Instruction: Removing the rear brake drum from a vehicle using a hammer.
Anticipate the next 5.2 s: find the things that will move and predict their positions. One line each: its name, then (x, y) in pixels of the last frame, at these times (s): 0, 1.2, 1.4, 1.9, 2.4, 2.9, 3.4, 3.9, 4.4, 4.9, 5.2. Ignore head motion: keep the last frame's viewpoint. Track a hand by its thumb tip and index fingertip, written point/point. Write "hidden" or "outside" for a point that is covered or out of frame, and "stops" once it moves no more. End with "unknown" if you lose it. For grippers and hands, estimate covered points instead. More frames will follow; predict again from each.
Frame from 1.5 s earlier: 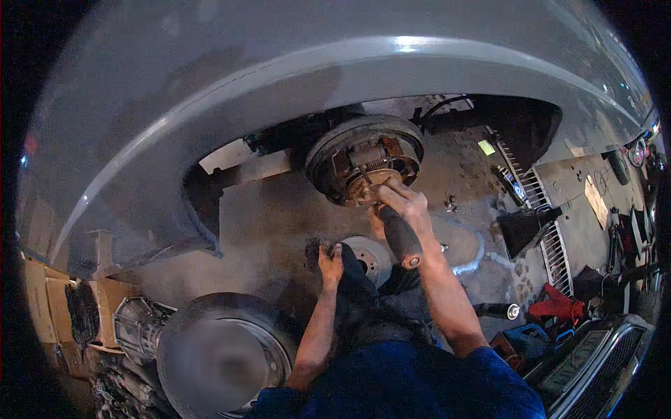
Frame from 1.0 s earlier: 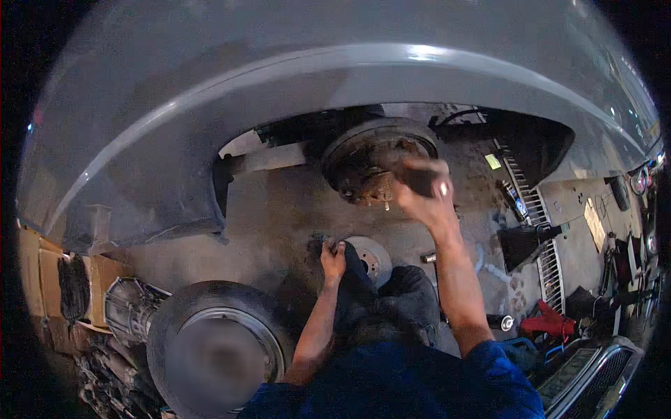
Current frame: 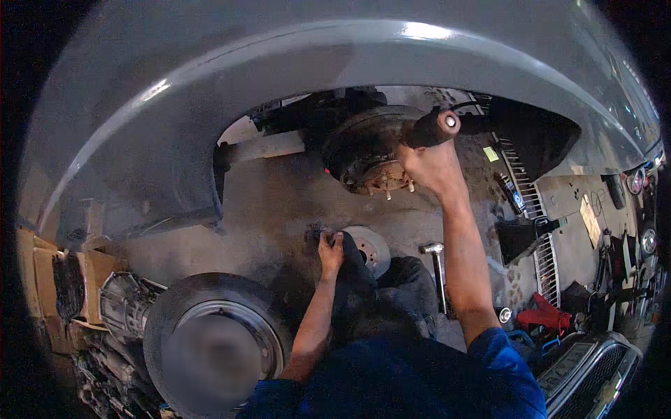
large black-handled screwdriver: (423, 134) (427, 161) (424, 179) (473, 244) (447, 278) (453, 259) (434, 201) (432, 199) (439, 189) (444, 212) (440, 184)
left hand: (340, 233)/(331, 231) (337, 234)/(328, 231) (340, 235)/(330, 231) (348, 252)/(334, 241) (347, 253)/(341, 248) (376, 182)/(367, 155) (369, 189)/(370, 157) (374, 192)/(370, 160) (372, 189)/(369, 159) stops
right hand: (409, 147)/(410, 145) (404, 162)/(408, 156) (400, 173)/(405, 164) (462, 239)/(463, 235) (442, 276)/(443, 276) (441, 242)/(441, 236) (418, 188)/(418, 179) (418, 190)/(416, 181) (418, 182)/(419, 175) (425, 194)/(423, 189) (418, 181)/(419, 175)

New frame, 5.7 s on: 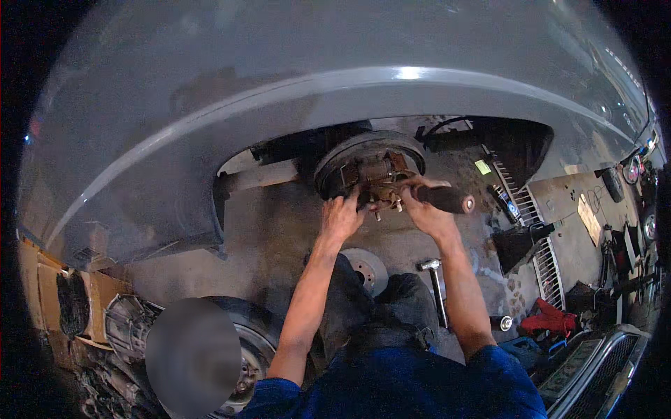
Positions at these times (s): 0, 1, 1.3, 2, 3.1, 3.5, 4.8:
large black-handled screwdriver: (425, 194) (455, 307) hidden hidden hidden hidden hidden
gray metal brake drum: (361, 274) (356, 281) (368, 264) (360, 280) (388, 244) (392, 256) (371, 195)
left hand: (366, 206)/(358, 180) (339, 290)/(311, 290) (364, 266)/(332, 268) (359, 290)/(324, 295) (386, 261)/(346, 255) (386, 272)/(347, 265) (364, 216)/(316, 209)
right hand: (403, 193)/(404, 187) (437, 287)/(441, 282) (388, 261)/(396, 259) (369, 286)/(392, 268) (401, 256)/(430, 240) (405, 269)/(433, 249) (391, 214)/(430, 185)

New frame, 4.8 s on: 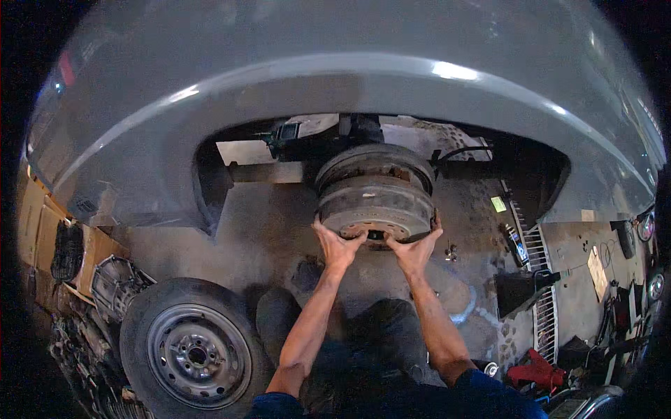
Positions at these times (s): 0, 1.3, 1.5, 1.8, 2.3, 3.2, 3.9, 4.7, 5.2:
gray metal brake drum: (375, 212) (381, 209) (377, 209) (384, 206) (379, 208) (377, 212) (372, 213) (374, 237) (374, 220)
left hand: (364, 232)/(318, 215) (369, 229)/(319, 216) (367, 230)/(317, 218) (370, 226)/(321, 206) (367, 227)/(318, 206) (339, 191)/(325, 181) (347, 207)/(319, 191) (346, 237)/(315, 215) (344, 219)/(316, 203)
right hand: (391, 235)/(437, 211) (394, 230)/(441, 202) (392, 231)/(440, 202) (396, 231)/(434, 208) (392, 228)/(436, 209) (438, 210)/(434, 207) (433, 214)/(428, 213) (432, 237)/(428, 235) (439, 214)/(432, 215)

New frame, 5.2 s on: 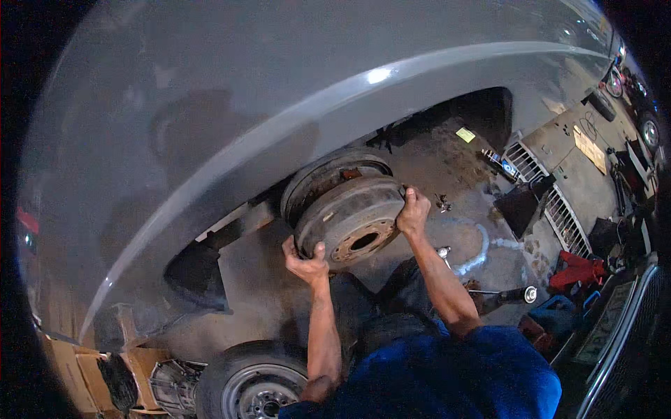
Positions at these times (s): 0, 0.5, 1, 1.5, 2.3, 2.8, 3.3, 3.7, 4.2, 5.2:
left hand: (323, 241)/(294, 235) (319, 233)/(292, 228) (312, 241)/(275, 233) (320, 246)/(287, 240) (304, 270)/(273, 248) (294, 254)/(282, 240) (303, 237)/(289, 234) (300, 235)/(287, 233) (303, 254)/(272, 251) (312, 243)/(295, 235)
right hand: (409, 187)/(404, 188) (401, 183)/(399, 188) (416, 184)/(413, 176) (405, 187)/(398, 184) (412, 183)/(417, 173) (419, 185)/(421, 170) (401, 184)/(397, 180) (402, 181)/(398, 178) (417, 182)/(426, 171) (407, 188)/(405, 186)

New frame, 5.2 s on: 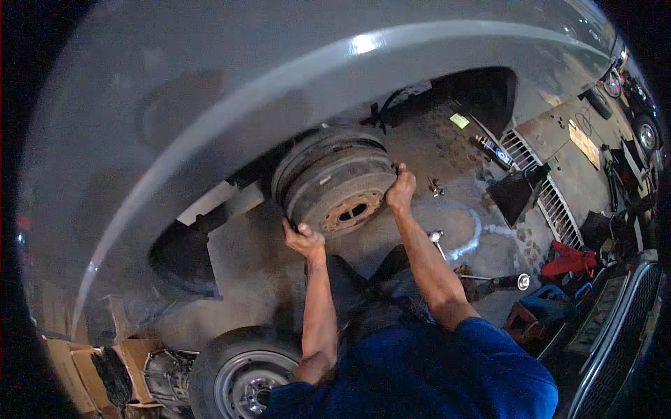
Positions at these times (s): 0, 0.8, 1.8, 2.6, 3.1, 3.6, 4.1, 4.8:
gray metal brake drum: (343, 195) (339, 194) (361, 191) (339, 197) (334, 185) (324, 188) (342, 170) (341, 183)
left hand: (300, 225)/(282, 218) (291, 223)/(265, 217) (310, 222)/(275, 205) (271, 243)/(256, 229) (280, 248)/(262, 241) (277, 219)/(254, 210) (344, 185)/(328, 168) (303, 177)/(300, 184)
right hand: (396, 170)/(394, 168) (420, 173)/(418, 166) (416, 201)/(407, 199) (426, 184)/(424, 166) (402, 154)/(403, 139) (391, 157)/(391, 144) (384, 190)/(391, 197) (390, 176)/(394, 174)

